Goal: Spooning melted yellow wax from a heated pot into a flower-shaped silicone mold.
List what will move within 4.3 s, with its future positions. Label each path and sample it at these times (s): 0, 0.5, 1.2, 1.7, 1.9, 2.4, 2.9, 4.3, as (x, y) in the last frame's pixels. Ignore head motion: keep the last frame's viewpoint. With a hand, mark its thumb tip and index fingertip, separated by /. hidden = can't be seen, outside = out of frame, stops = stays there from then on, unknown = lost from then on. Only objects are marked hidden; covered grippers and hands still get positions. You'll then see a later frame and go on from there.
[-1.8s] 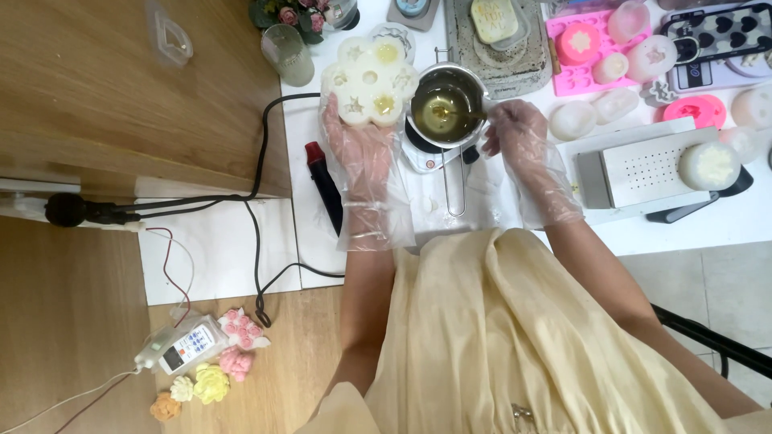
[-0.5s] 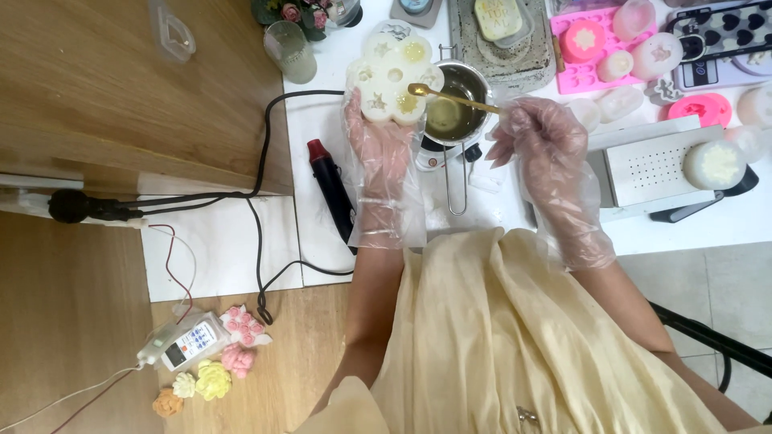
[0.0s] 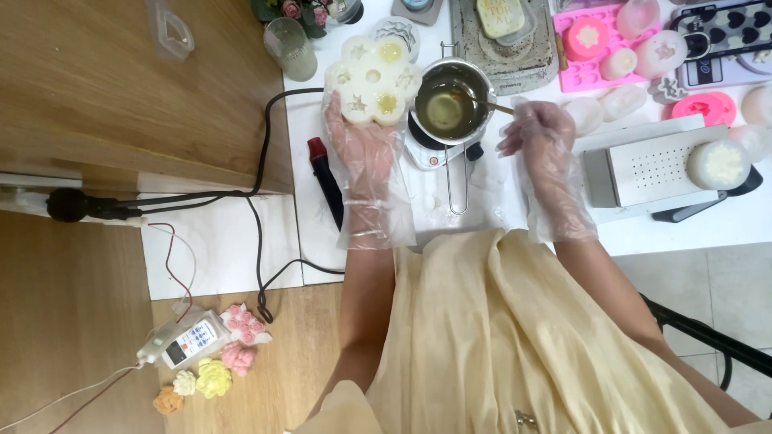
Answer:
white flower-shaped silicone mold: (373, 80) (369, 84) (400, 81) (387, 80) (379, 83) (375, 84) (394, 82) (368, 91)
long gold spoon: (490, 104) (463, 129) (460, 110) (490, 95) (482, 105) (465, 118) (456, 99) (454, 127)
left hand: (334, 95)/(354, 71) (331, 102)/(351, 77) (360, 97)/(381, 74) (346, 97)/(366, 73) (340, 100)/(362, 76) (336, 103)/(357, 78) (354, 98)/(374, 75) (329, 109)/(349, 85)
right hand: (524, 103)/(514, 111) (506, 122)/(500, 131) (521, 120)/(512, 119) (541, 93)/(531, 99) (510, 102)/(504, 106) (513, 113)/(506, 121) (513, 94)/(506, 106) (488, 114)/(485, 127)

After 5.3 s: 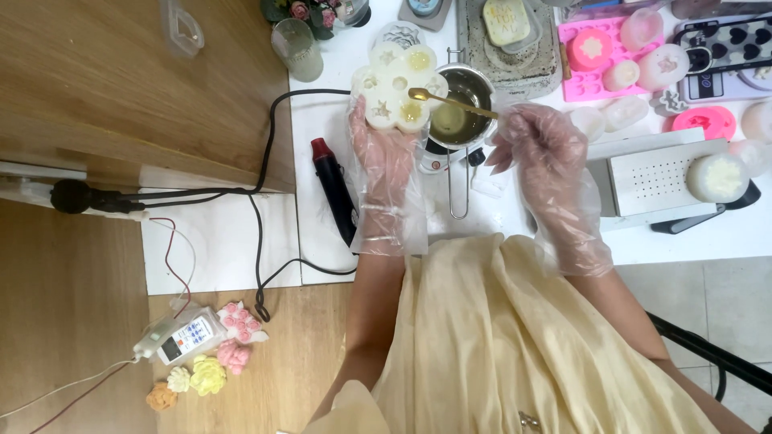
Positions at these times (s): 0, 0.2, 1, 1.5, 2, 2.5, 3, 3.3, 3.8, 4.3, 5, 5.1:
white flower-shaped silicone mold: (399, 86) (400, 85) (379, 84) (380, 82) (402, 80) (403, 80) (403, 83) (403, 84) (404, 82) (395, 79) (404, 93) (405, 94)
long gold spoon: (457, 104) (474, 95) (464, 125) (490, 104) (458, 103) (464, 101) (456, 112) (454, 117) (456, 122) (469, 121) (475, 132) (474, 132)
left hand: (359, 100)/(380, 78) (360, 101)/(381, 78) (340, 101)/(362, 78) (339, 98)/(360, 74) (360, 93)/(383, 72) (361, 94)/(383, 73) (361, 97)/(384, 74) (347, 98)/(380, 74) (348, 101)/(381, 74) (345, 98)/(375, 74) (353, 110)/(383, 84) (354, 111)/(382, 84)
right hand: (514, 121)/(505, 116) (537, 110)/(525, 107) (503, 116)/(497, 126) (548, 106)/(537, 113) (515, 102)/(505, 110) (521, 120)/(511, 117) (510, 140)/(503, 128) (506, 148)/(499, 134) (504, 157)/(500, 145) (517, 161)/(508, 147) (498, 127)/(494, 130) (496, 131)/(496, 129)

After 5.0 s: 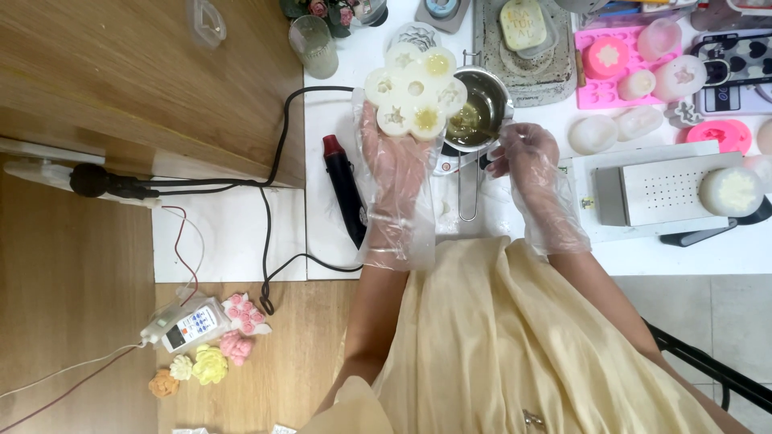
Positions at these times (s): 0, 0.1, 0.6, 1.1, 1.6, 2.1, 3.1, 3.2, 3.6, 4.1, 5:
white flower-shaped silicone mold: (415, 90) (417, 92) (433, 92) (450, 96) (460, 104) (463, 127) (404, 133) (395, 133) (398, 131) (413, 129) (444, 120)
long gold spoon: (485, 133) (484, 133) (495, 133) hidden hidden hidden (471, 121) (471, 122) (467, 124) (492, 111) (493, 102)
left hand: (364, 107)/(395, 81) (365, 107)/(394, 81) (382, 105)/(411, 79) (399, 112)/(431, 83) (405, 124)/(436, 98) (403, 138)/(438, 114) (332, 126)/(382, 122) (323, 122)/(378, 115) (330, 118)/(380, 111) (373, 131)/(373, 113) (423, 118)/(412, 94)
right hand: (508, 128)/(504, 131) (505, 132)/(505, 130) (541, 111)/(549, 100) (496, 98)/(475, 92) (517, 100)/(487, 99) (521, 152)/(487, 139) (490, 136)/(493, 133) (493, 133)/(494, 133) (494, 133)/(498, 142) (528, 126)/(532, 137) (545, 125)/(540, 126)

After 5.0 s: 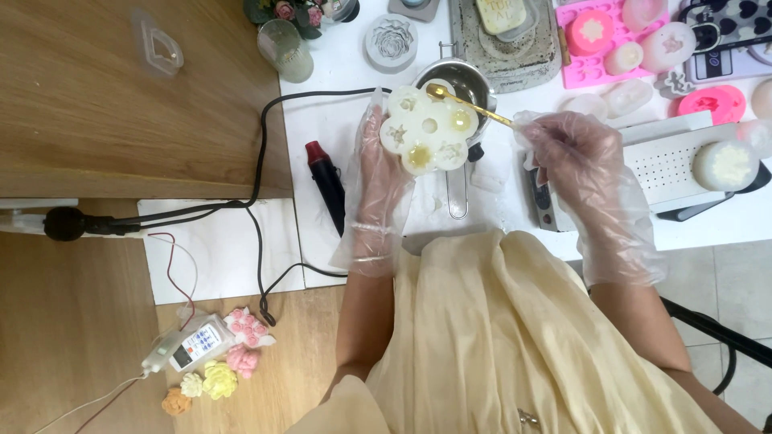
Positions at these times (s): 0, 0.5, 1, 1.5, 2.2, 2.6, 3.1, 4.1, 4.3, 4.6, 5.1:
white flower-shaped silicone mold: (428, 128) (416, 131) (382, 147) (400, 142) (417, 140) (396, 143) (384, 145) (413, 142) (402, 143) (387, 147) (390, 145)
long gold spoon: (475, 108) (494, 93) (462, 128) (474, 108) (462, 119) (487, 107) (460, 134) (463, 120) (487, 102) (469, 123) (472, 119)
left hand: (405, 129)/(393, 104) (363, 120)/(395, 107) (332, 145)/(362, 131) (349, 135)/(376, 121) (362, 130)/(393, 117) (344, 137)/(373, 122) (339, 146)/(358, 131) (377, 142)/(380, 125) (349, 138)/(376, 123) (336, 145)/(359, 130) (339, 136)/(364, 120)
right hand: (529, 130)/(525, 131) (545, 124)/(543, 120) (494, 129)/(496, 137) (524, 119)/(529, 133) (515, 151)/(512, 139) (526, 120)/(521, 119) (497, 134)/(497, 145) (513, 150)/(512, 140) (537, 120)/(532, 123) (512, 127)/(505, 127) (522, 124)/(516, 130)

